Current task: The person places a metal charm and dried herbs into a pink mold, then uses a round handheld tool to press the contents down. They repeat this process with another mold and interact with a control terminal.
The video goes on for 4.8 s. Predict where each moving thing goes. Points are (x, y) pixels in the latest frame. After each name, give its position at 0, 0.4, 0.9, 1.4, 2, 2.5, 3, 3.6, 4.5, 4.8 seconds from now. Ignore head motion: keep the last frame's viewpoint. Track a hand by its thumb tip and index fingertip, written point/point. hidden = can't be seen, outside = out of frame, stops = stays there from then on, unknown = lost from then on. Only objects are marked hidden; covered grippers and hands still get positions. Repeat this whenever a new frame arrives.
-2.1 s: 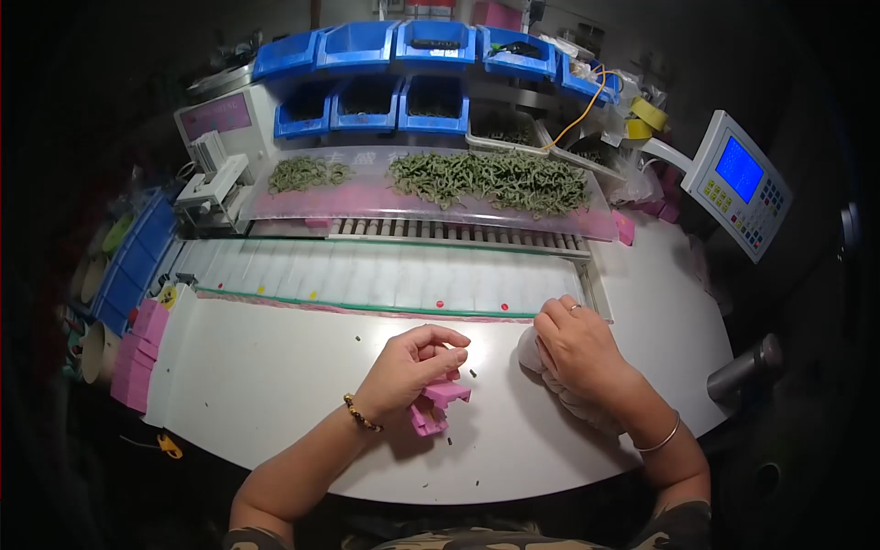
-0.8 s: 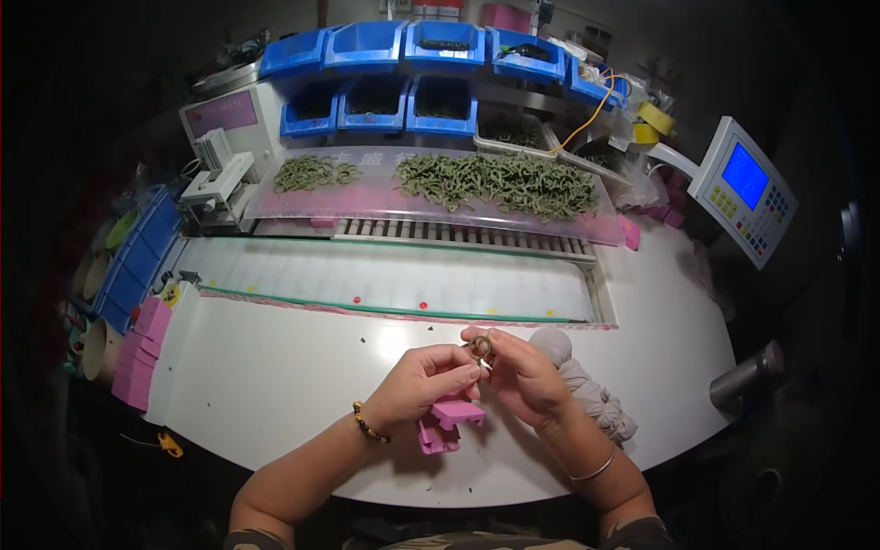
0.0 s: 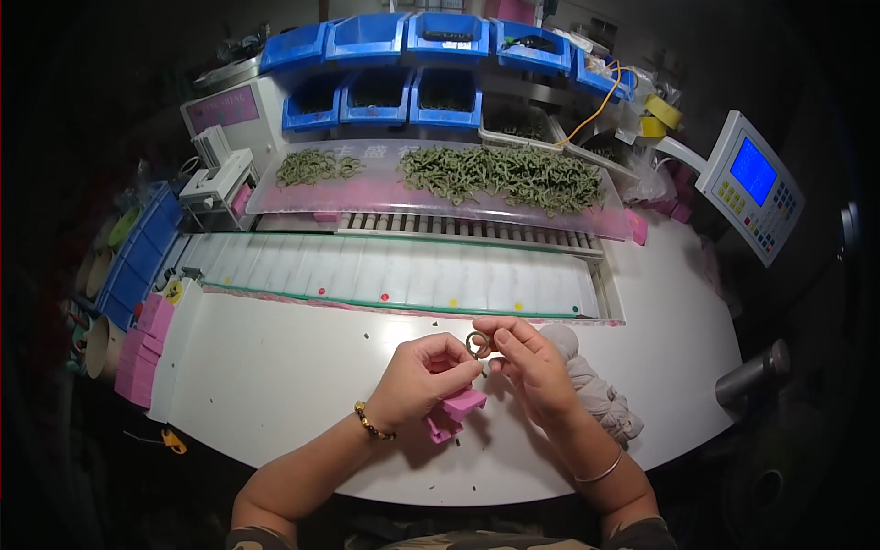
pink rubber mold with yellow ring cavity: (454, 412) (458, 399) (136, 379) (236, 375) (507, 371) (444, 369) (449, 385) (435, 414) (401, 369) (399, 362)
round-headed cloth powder bag: (590, 382) (590, 382) (590, 382) (590, 382) (590, 382) (572, 373) (578, 340) (523, 366) (499, 417) (497, 412)
left hand: (475, 366)/(468, 368) (469, 361)/(465, 358) (135, 321)/(136, 326) (243, 307)/(251, 319) (460, 315)/(503, 330) (418, 295)/(476, 332) (437, 316)/(478, 350) (444, 325)/(480, 351) (362, 315)/(419, 294) (367, 328)/(421, 289)
right hand: (500, 335)/(477, 326) (478, 361)/(470, 342) (558, 340)/(551, 319) (535, 395)/(534, 364) (504, 395)/(494, 379) (554, 389)/(549, 337) (560, 369)/(538, 338) (528, 378)/(483, 349) (494, 425)/(453, 399) (493, 430)/(447, 408)

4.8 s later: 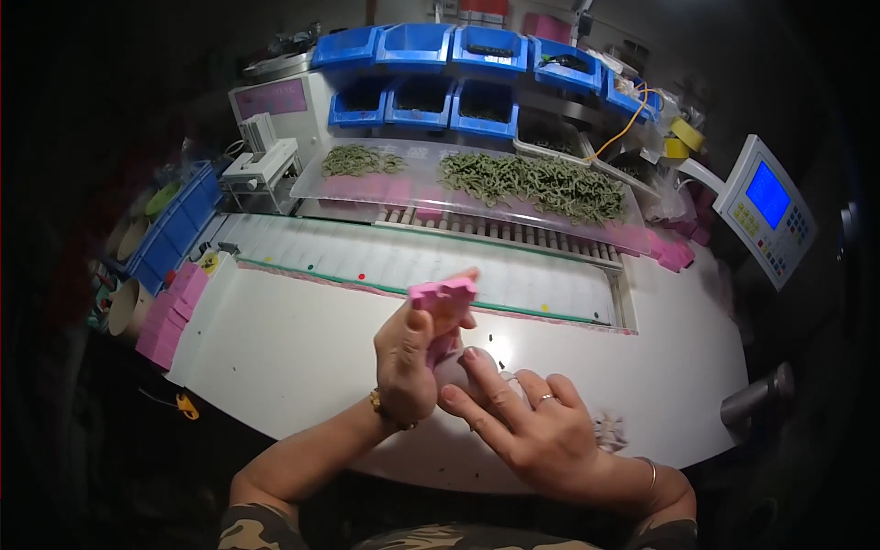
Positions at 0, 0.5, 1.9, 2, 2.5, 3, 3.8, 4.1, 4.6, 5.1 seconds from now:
pink rubber mold with yellow ring cavity: (443, 313) (425, 322) (391, 247) (385, 241) (392, 222) stops
round-headed cloth powder bag: (512, 395) (625, 371) (613, 391) stops
pink rubber mold with blue cavity: hidden hidden hidden hidden (681, 254) (681, 254) (671, 257) (680, 286) (660, 327) (512, 327)
pink rubber mold with red mark: hidden hidden hidden hidden (668, 255) (668, 255) (658, 255) (666, 286) (638, 330) (464, 323)
pink rubber mold with yellow and red marks: hidden hidden hidden hidden (650, 245) (650, 245) (644, 253) (651, 285) (610, 324) (419, 311)
pink rubber mold with red character: hidden hidden hidden hidden (630, 238) (630, 238) (633, 249) (642, 279) (589, 326) (386, 304)
left hand: (406, 301)/(453, 277) (403, 289)/(434, 295) (401, 262)/(385, 248) (392, 258)/(374, 246) (453, 291)/(447, 255) (596, 289)/(594, 255) (628, 273)/(626, 250) (636, 305)/(633, 287) (575, 345)/(585, 303) (386, 327)/(406, 284)
right hand: (507, 411)/(468, 384) (621, 369)/(603, 337) (561, 358)/(569, 328) (586, 351)/(594, 325) (661, 333)/(670, 325) (648, 285)/(654, 274) (671, 253)/(676, 246) (680, 283)/(683, 275) (644, 326)/(658, 308) (510, 356)/(516, 300)

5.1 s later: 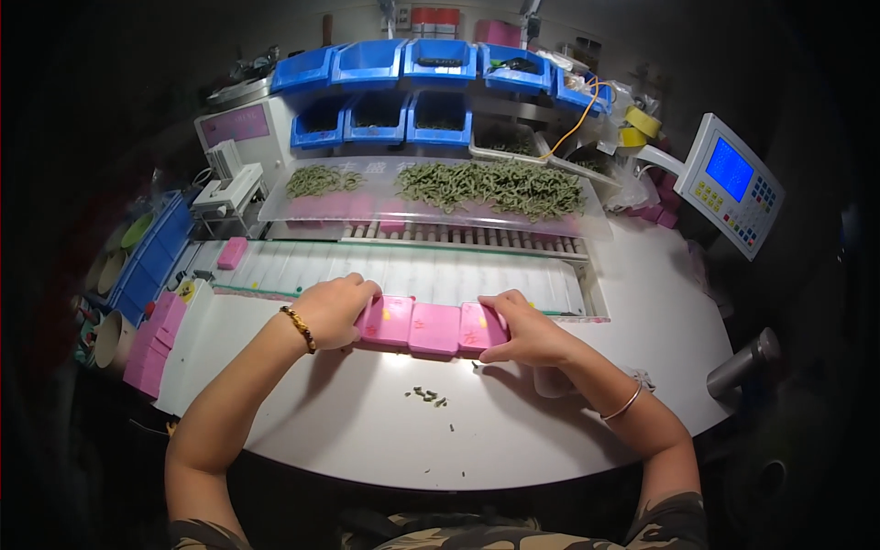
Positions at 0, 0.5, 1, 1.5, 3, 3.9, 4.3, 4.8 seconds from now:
pink rubber mold with blue cavity: (481, 327) (482, 343) (524, 370) (467, 409) (457, 408) (460, 411) stops
pink rubber mold with red mark: (435, 329) (407, 328) stops
pink rubber mold with yellow and red marks: (389, 320) (364, 327) stops
pink rubber mold with red character: (356, 316) (319, 324) stops
branched dark green wax piece: hidden hidden hidden hidden hidden (460, 398) (463, 401) (481, 368)
left hand: (360, 339)/(376, 296) (462, 370)/(458, 306) (503, 509)/(527, 457) (444, 447)/(440, 371) (448, 388)/(451, 378) (447, 368)/(457, 371) stops
right hand: (484, 356)/(486, 301) (507, 364)/(495, 323) (534, 395)/(553, 353) (489, 421)/(481, 398) (464, 403)/(466, 384) (467, 413)/(462, 382) (469, 412)/(463, 385) (473, 411)/(464, 391)

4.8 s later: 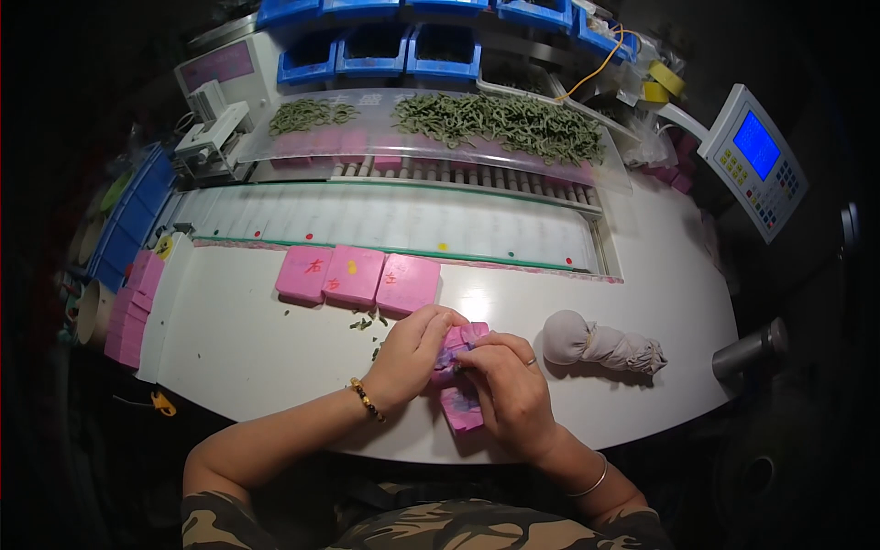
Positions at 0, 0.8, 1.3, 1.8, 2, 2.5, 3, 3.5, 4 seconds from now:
pink rubber mold with blue cavity: (462, 377) (496, 389) (479, 407) stops
branched dark green wax piece: (486, 326) (519, 265) (476, 276) (464, 285) (465, 295) (468, 293) (482, 278) (479, 274) (490, 270)
left hand: (445, 315)/(459, 325) (494, 423)/(512, 399) (482, 282)/(486, 275) (476, 292)/(477, 286) (475, 305)/(475, 293) (472, 302)/(483, 284) (474, 304)/(465, 233) (464, 290)/(465, 283) (470, 293)/(470, 282)
right hand: (475, 374)/(466, 352) (541, 252)/(536, 239) (506, 274)/(499, 267) (497, 297)/(501, 289) (496, 302)/(501, 302) (500, 285)/(492, 299) (500, 288)/(501, 292) (492, 291)/(494, 289) (500, 292)/(512, 290)

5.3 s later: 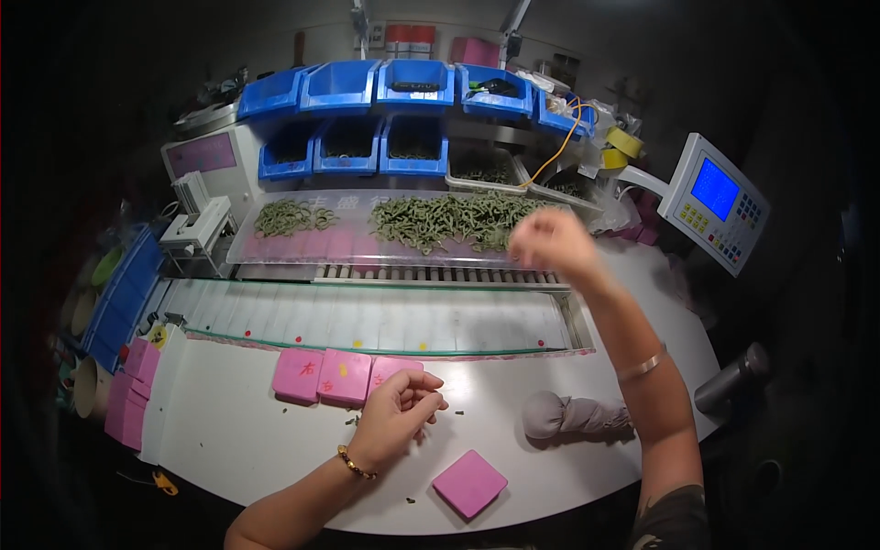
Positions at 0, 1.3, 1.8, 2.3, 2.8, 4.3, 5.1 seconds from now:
round-headed cloth powder bag: (577, 417) (577, 417) (577, 417) (559, 423) (515, 461) (577, 409) (577, 409)
pink rubber mold with blue cavity: (469, 483) (452, 460) (457, 456) (458, 455) (449, 452) (458, 441) (458, 426)
left hand: (436, 398)/(433, 385) (439, 420)/(440, 412) (453, 512)/(442, 419) (457, 509)/(437, 410) (457, 509)/(435, 409) (440, 456)/(427, 424) (467, 459)/(441, 422)
right hand: (516, 246)/(514, 247) (470, 507)/(465, 492) (483, 494)/(488, 449) (570, 431)/(538, 406) (516, 482)/(480, 462) (482, 450)/(473, 421) (475, 416)/(482, 412)

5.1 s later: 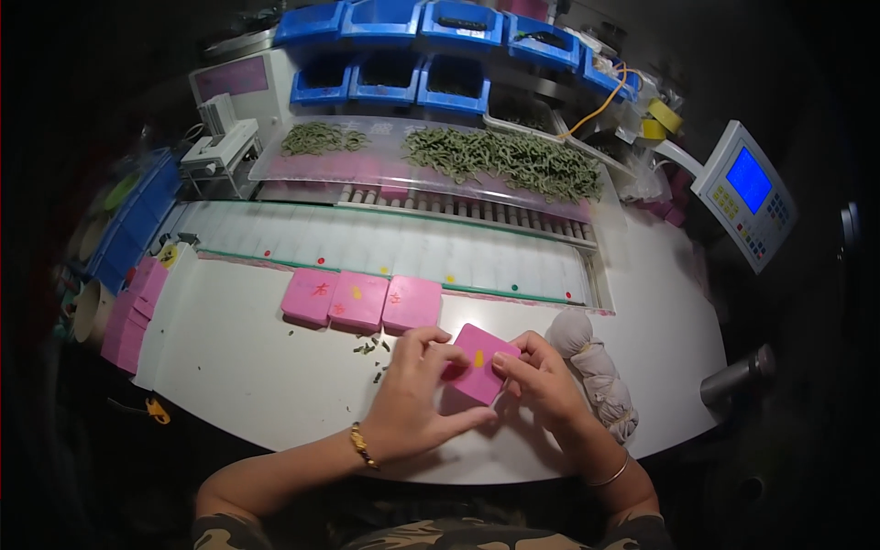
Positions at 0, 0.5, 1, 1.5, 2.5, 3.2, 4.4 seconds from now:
pink rubber mold with blue cavity: (480, 363) (363, 246) (342, 216) (320, 213) stops
pink rubber mold with red mark: (413, 304) (413, 304) (413, 304) (423, 328) (462, 382) (474, 387) (463, 395)
left hand: (479, 406)/(458, 360) (371, 270)/(349, 242) (357, 233)/(332, 207) (430, 363)/(439, 311) (457, 364)/(461, 352) (468, 391)/(479, 374) (452, 355)/(457, 357)
right hand: (493, 360)/(500, 357) (502, 363)/(503, 336) (430, 335)/(448, 281) (445, 365)/(444, 343) (506, 393)/(513, 368) (481, 400)/(479, 392) (479, 390)/(471, 364)

